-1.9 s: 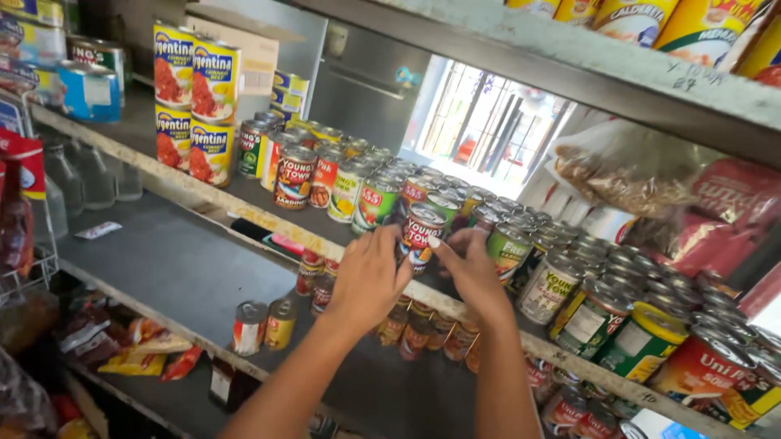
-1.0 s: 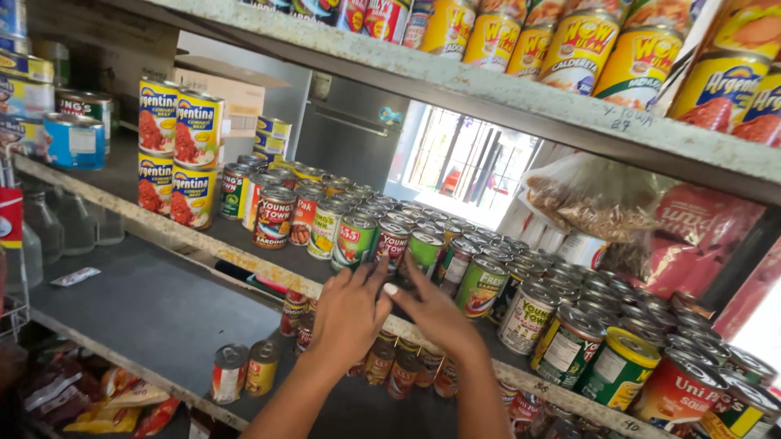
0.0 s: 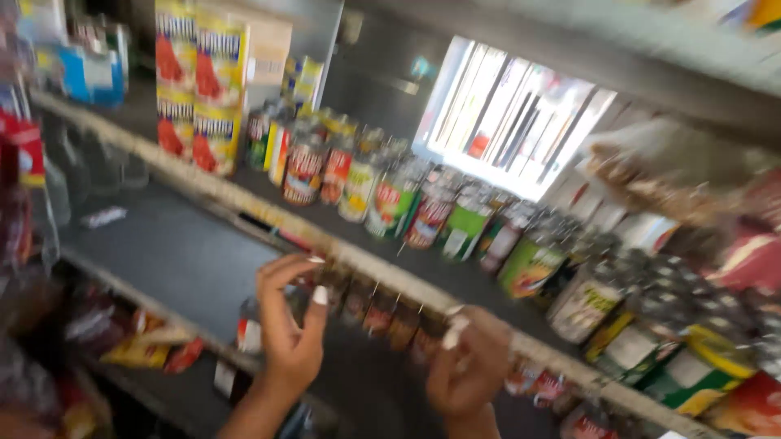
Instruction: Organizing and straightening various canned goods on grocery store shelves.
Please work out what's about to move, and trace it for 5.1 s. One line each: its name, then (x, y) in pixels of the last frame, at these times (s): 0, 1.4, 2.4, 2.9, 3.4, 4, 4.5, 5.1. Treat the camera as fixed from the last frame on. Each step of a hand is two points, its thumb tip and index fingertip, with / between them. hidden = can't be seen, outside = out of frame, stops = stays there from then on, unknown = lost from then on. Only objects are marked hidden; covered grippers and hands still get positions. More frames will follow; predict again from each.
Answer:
yellow 555 can: hidden (355, 352) (560, 281) (568, 280) (610, 292) (622, 294) stops
red Uni Pak squid can: (747, 409) (747, 409) (747, 409) (747, 409) (747, 409) outside outside outside
left hand: (324, 291)/(316, 261) (353, 385)/(340, 309) (530, 319)/(524, 277) (523, 318)/(538, 271) (605, 336)/(581, 239) (635, 363)/(610, 269) (632, 362)/(609, 266) (626, 352)/(612, 263)
right hand: (457, 324)/(465, 310) (354, 375)/(375, 315) (535, 291)/(583, 256) (542, 286)/(597, 257) (623, 329)/(675, 283) outside outside outside

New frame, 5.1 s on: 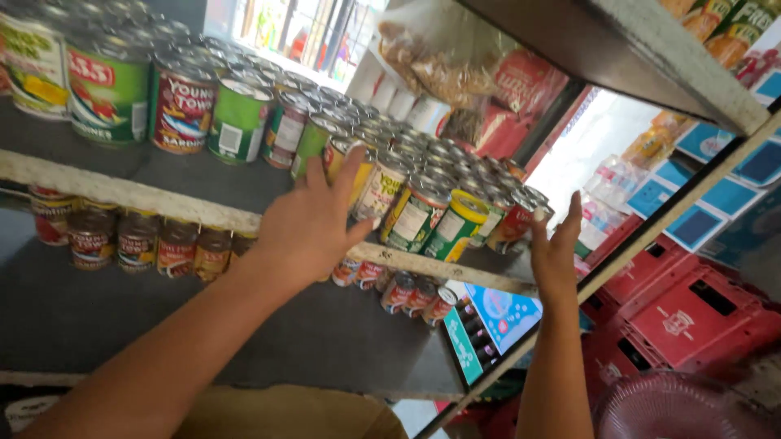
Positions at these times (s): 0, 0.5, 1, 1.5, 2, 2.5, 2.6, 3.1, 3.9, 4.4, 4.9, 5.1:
yellow 555 can: (348, 169) (343, 170) (390, 193) (460, 217) (475, 218) (468, 226) (469, 227) (476, 233) (480, 237) (499, 242) (458, 250) (445, 252)
green can with yellow lid: (456, 226) (454, 224) (497, 241) (541, 242) (559, 235) stops
green Young's Town sardines can: (416, 215) (416, 215) (443, 227) (488, 234) (507, 241) (506, 247) (506, 247) (506, 247) (522, 238) (545, 253) (541, 248) (540, 245)
light green sardines can: hidden hidden (484, 227) (484, 227) (484, 227) (546, 246) (544, 249) (573, 252) stops
left hand: (369, 225)/(351, 145) (370, 226)/(348, 148) (407, 235)/(389, 166) (464, 253)/(454, 179) (494, 272)/(491, 192) (463, 250)/(429, 165) (464, 254)/(431, 167) (471, 258)/(435, 169) (476, 257)/(444, 179) (493, 264)/(455, 176) (380, 247)/(369, 184) (427, 254)/(427, 225)
right hand: (531, 218)/(572, 200) (417, 251)/(456, 194) (483, 257)/(505, 214) (532, 260)/(568, 218) (542, 253)/(597, 220) (529, 251)/(536, 218) (526, 256)/(534, 221) (569, 254)/(581, 238) (514, 250)/(525, 219) (530, 265)/(571, 229) (357, 243)/(387, 209) (344, 244)/(377, 204)

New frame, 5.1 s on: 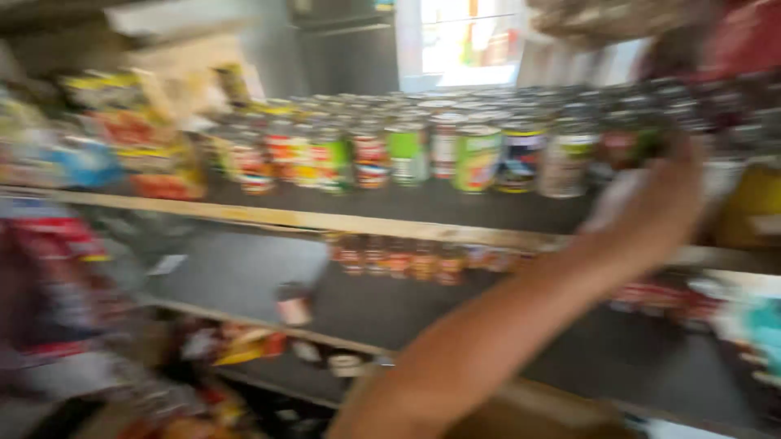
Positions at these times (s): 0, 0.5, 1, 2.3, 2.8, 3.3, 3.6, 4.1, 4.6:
yellow 555 can: (750, 207) outside outside hidden hidden hidden outside stops
red and white can: (293, 304) (293, 304) (293, 304) (312, 307) (391, 301) (466, 318) (526, 304) (640, 147) (642, 166)
red and yellow 555 can: (450, 265) (450, 265) (450, 265) (465, 273) (470, 289) (484, 329) (570, 314) (739, 160) (709, 166)
left hand: (715, 215)/(706, 177) (730, 168)/(703, 104) (733, 163)/(709, 107) (329, 307)/(295, 288) (403, 309)/(386, 289) (469, 335)/(459, 300) (521, 320)/(510, 258) (651, 182)/(613, 104) (628, 192)/(621, 116)
right hand: (585, 222)/(618, 170) outside outside (470, 274)/(477, 234) (472, 289)/(468, 267) (487, 329)/(475, 290) (560, 335)/(565, 270) (730, 164)/outside (680, 192)/(738, 118)

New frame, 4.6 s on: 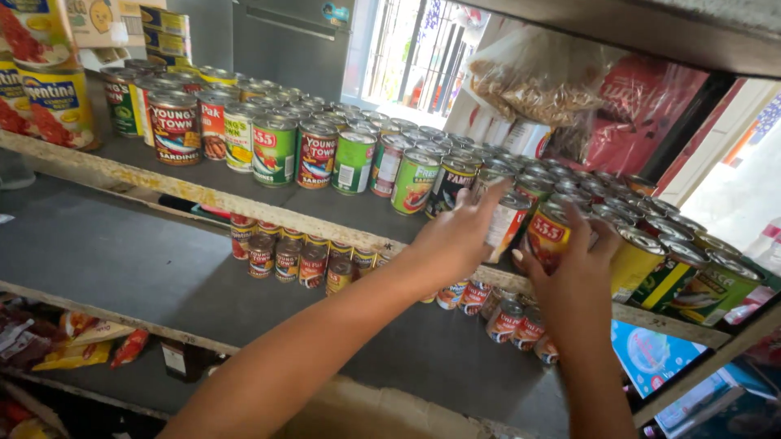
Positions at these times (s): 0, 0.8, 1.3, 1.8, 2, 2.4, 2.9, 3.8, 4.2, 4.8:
red and white can: (504, 227) (546, 222) (539, 237) stops
red and yellow 555 can: (548, 238) (583, 237) (584, 253) stops
red Uni Pak squid can: (312, 265) (312, 265) (312, 265) (315, 270) (315, 275) (316, 287) (317, 304) (464, 219) (454, 217) (461, 215)
yellow 555 can: (339, 276) (339, 276) (339, 276) (336, 278) (337, 281) (338, 284) (336, 330) (537, 249) (497, 228) (504, 231)
left hand: (492, 245)/(500, 180) (522, 246)/(532, 186) (383, 340)/(395, 334) (304, 271)/(306, 249) (311, 269)/(312, 246) (313, 263)/(317, 252) (310, 313)/(316, 287) (452, 260)/(444, 219) (456, 220)/(445, 186) (461, 249)/(446, 236)
right hand: (526, 254)/(571, 206) (569, 262)/(596, 211) (437, 325)/(434, 312) (332, 291)/(344, 255) (318, 284)/(339, 256) (321, 288)/(343, 260) (324, 340)/(349, 310) (494, 261)/(567, 243) (473, 238)/(537, 197) (487, 262)/(501, 258)

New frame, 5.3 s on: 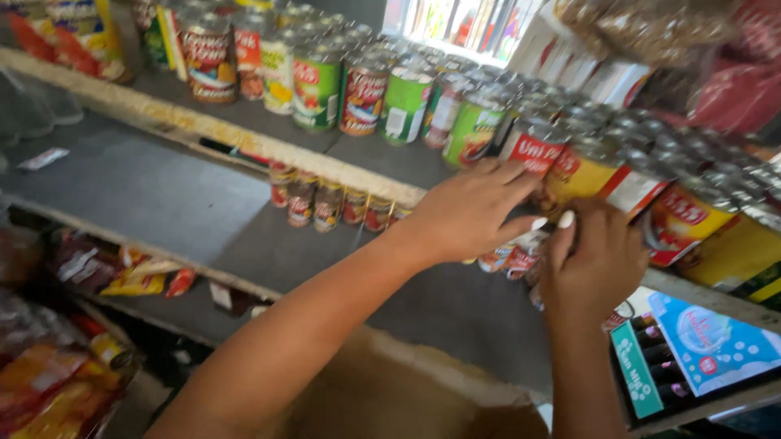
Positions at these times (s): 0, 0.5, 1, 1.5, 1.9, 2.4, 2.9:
dark red Young's Town can: (300, 202) (300, 202) (291, 214) (293, 219) (307, 256) (328, 294) (441, 245)
dark green Young's Town can: (326, 209) (326, 209) (318, 225) (321, 233) (339, 268) (361, 305) (501, 285)
left hand: (535, 225)/(536, 183) (330, 255)/(337, 241) (277, 225)/(276, 199) (283, 225)/(268, 192) (298, 264)/(285, 228) (321, 314)/(312, 273) (393, 309)/(409, 281)
right hand: (567, 218)/(574, 210) (462, 298)/(462, 290) (311, 241)/(314, 208) (301, 235)/(312, 205) (315, 274)/(339, 240) (344, 321)/(365, 293) (457, 323)/(525, 302)

